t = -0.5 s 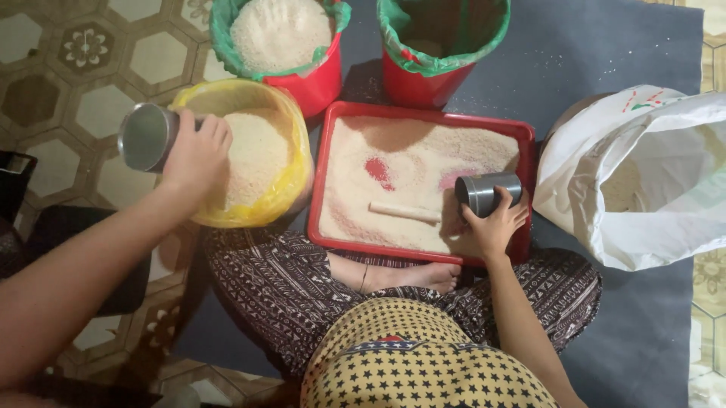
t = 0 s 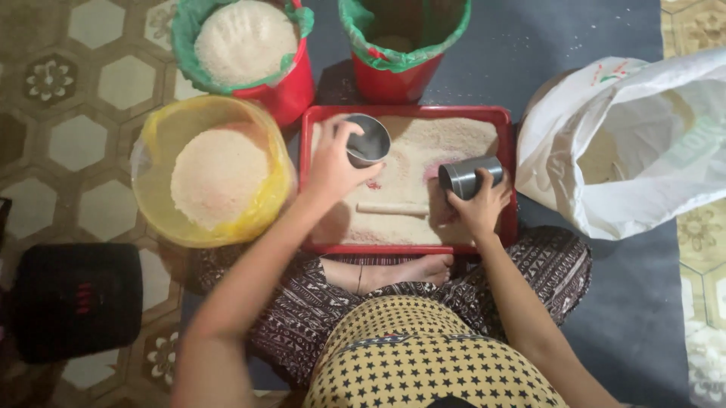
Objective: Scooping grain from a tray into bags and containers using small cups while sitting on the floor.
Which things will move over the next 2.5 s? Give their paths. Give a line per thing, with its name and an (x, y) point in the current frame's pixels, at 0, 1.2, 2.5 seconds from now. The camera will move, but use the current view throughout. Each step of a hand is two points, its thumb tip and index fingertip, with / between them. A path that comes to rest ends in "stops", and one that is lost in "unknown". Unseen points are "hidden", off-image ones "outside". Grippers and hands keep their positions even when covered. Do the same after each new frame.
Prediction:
small metal cup: (365, 141) (405, 178) (394, 173)
larger dark gray cup: (471, 177) (456, 176) (433, 134)
left hand: (379, 168)/(357, 133) (403, 176)/(394, 174) (394, 211)/(398, 202)
right hand: (446, 193)/(478, 171) (431, 191)/(463, 168) (416, 173)/(423, 138)

